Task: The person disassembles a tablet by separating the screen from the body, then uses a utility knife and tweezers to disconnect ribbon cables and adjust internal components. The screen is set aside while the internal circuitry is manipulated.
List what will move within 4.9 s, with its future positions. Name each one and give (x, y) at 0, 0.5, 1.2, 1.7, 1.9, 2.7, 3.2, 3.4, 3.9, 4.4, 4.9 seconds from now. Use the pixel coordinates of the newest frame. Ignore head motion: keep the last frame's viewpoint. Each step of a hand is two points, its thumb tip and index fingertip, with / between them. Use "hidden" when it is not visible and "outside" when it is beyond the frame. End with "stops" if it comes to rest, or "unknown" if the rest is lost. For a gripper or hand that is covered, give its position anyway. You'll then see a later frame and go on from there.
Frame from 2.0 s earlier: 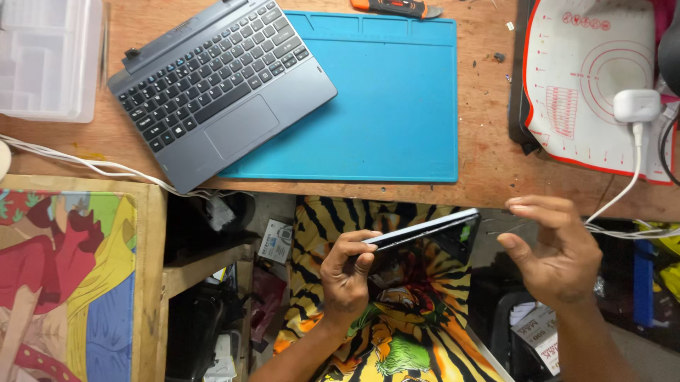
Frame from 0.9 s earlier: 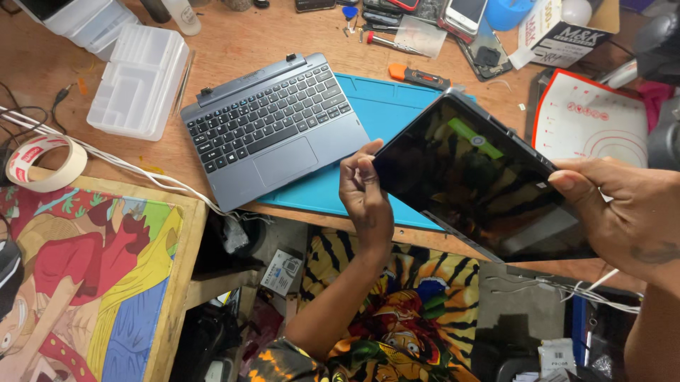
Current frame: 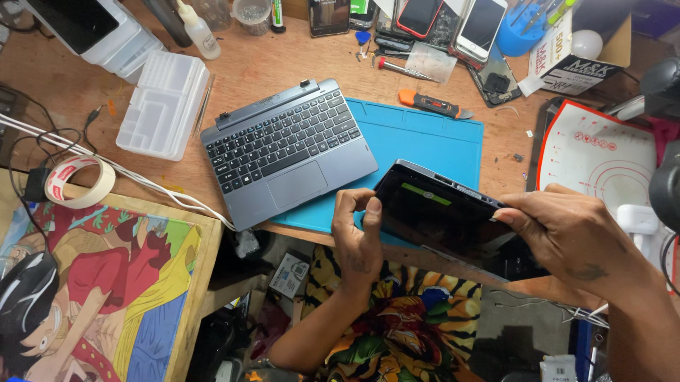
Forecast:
tablet screen assembly with battery and circuit board: (457, 225) (457, 224) (481, 235) (457, 133) (425, 119) (370, 102) (338, 104) (321, 106) (273, 103) (257, 91) (197, 93)
gray tablet back cover: (452, 185) (455, 181) (495, 195) (504, 220) (499, 219) (491, 238) (494, 224) (495, 221) (481, 202) (452, 179) (319, 173)
left hand: (375, 202)/(377, 204) (380, 202)/(376, 204) (364, 181)/(363, 188) (320, 121)/(328, 129) (296, 118)/(304, 121) (253, 111)/(265, 113) (228, 125)/(242, 115) (215, 133)/(227, 135) (186, 154)/(187, 130) (146, 128)/(162, 112) (82, 154)/(92, 133)
right hand: (501, 220)/(504, 207) (504, 210)/(504, 203) (523, 177)/(523, 180) (573, 178)/(583, 193) (554, 164)/(549, 186) (533, 179)/(518, 194) (545, 186)/(527, 197) (547, 189)/(526, 202) (548, 210)/(532, 217) (501, 220)/(487, 204) (337, 200)/(332, 193)

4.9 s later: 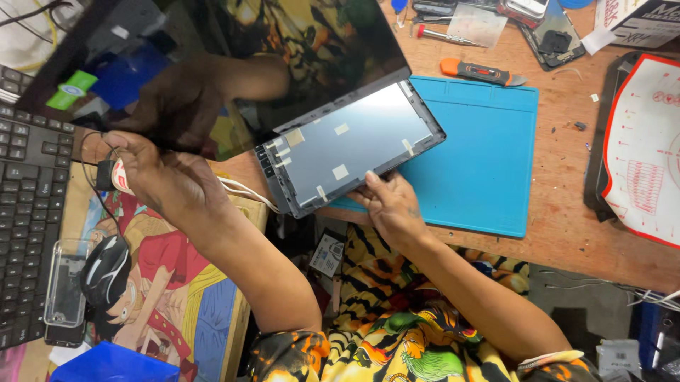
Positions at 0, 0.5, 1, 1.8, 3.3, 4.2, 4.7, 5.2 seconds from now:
tablet screen assembly with battery and circuit board: (218, 64) (268, 81) (371, 152) (486, 264) (480, 242) (459, 204) (449, 191) (449, 172)
gray tablet back cover: (353, 141) (330, 159) (315, 135) (315, 135) (287, 103) (287, 101) stops
gray keyboard dock: (272, 175) (272, 175) (272, 175) (272, 175) (295, 46) (298, 47) stops
left hand: (115, 136)/(121, 114) (161, 141)/(173, 120) (253, 159)/(246, 159) (375, 295)/(371, 258) (279, 159)/(286, 147) (279, 157)/(276, 144) (342, 201)/(332, 177) (358, 205)/(346, 179)
right hand: (369, 170)/(363, 164) (353, 178)/(345, 197) (508, 188)/(445, 183) (572, 202)/(539, 193) (565, 189)/(536, 179) (539, 149)/(514, 147) (523, 131)/(500, 129) (512, 115)/(490, 111)

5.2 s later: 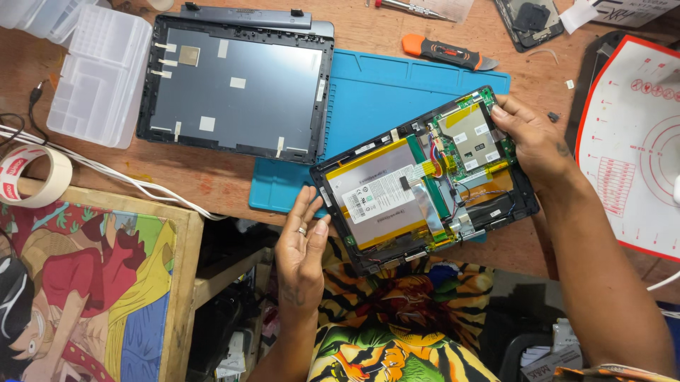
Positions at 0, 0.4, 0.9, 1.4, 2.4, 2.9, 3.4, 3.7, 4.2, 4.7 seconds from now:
tablet screen assembly with battery and circuit board: (425, 180) (423, 180) (419, 179) (418, 187) (413, 193) (414, 194) (416, 190) stops
left hand: (320, 223)/(308, 187) (320, 221)/(306, 185) (318, 223)/(308, 188) (320, 222)/(311, 187) (447, 117)/(447, 101) (407, 137)/(419, 106) (396, 146)/(414, 111) (403, 149)/(416, 117) (404, 152)/(415, 123) (405, 153)/(414, 124)
right hand: (498, 110)/(473, 102) (518, 99)/(487, 96) (534, 103)/(495, 101) (524, 110)/(491, 107) (502, 128)/(500, 110) (448, 129)/(451, 123) (478, 109)/(477, 96) (485, 104)/(486, 89) (459, 129)/(461, 121) (454, 132)/(457, 120)

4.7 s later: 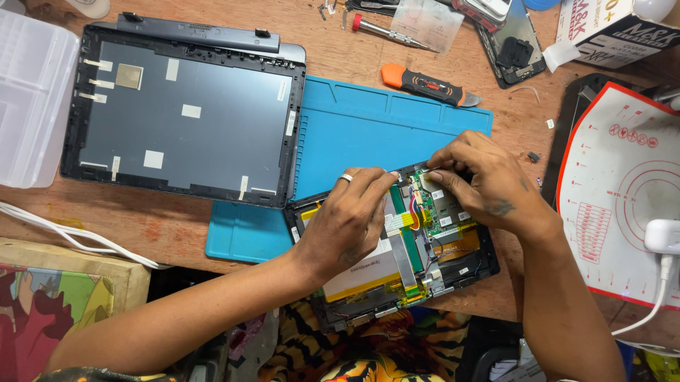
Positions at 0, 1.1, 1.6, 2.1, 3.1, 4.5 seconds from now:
right hand: (432, 180)/(434, 167) (432, 174)/(437, 164) (437, 173)/(440, 164) (443, 172)/(441, 162) (445, 175)/(436, 167) (429, 163)/(435, 158)

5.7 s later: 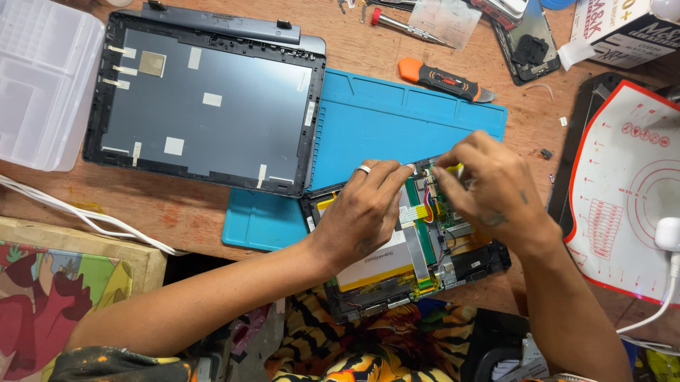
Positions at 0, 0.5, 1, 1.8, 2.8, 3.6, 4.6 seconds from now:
left hand: (396, 195)/(407, 165) (395, 197)/(408, 167) (393, 196)/(408, 167) (413, 193)/(421, 168) (422, 203)/(424, 190) (435, 227)/(431, 218) (422, 229)/(429, 215)
right hand: (437, 172)/(444, 166) (424, 177)/(437, 178) (420, 175)/(433, 178) (466, 156)/(469, 154) (482, 159)/(487, 150) (476, 222)/(484, 208) (488, 223)/(496, 214)

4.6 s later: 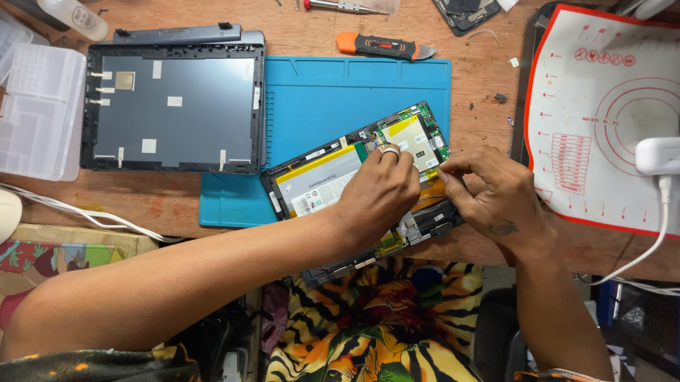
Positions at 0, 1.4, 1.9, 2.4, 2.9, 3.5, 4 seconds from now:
left hand: (389, 194)/(392, 180) (373, 188)/(372, 175) (370, 183)/(365, 172) (373, 191)/(369, 170) (372, 200)/(368, 175) (365, 191)/(371, 168) (377, 183)/(372, 169)
right hand: (445, 175)/(450, 165) (422, 183)/(424, 172) (418, 182)/(420, 171) (395, 180)/(408, 175) (396, 181)/(403, 179) (392, 188)/(397, 181) (396, 194)/(402, 191)

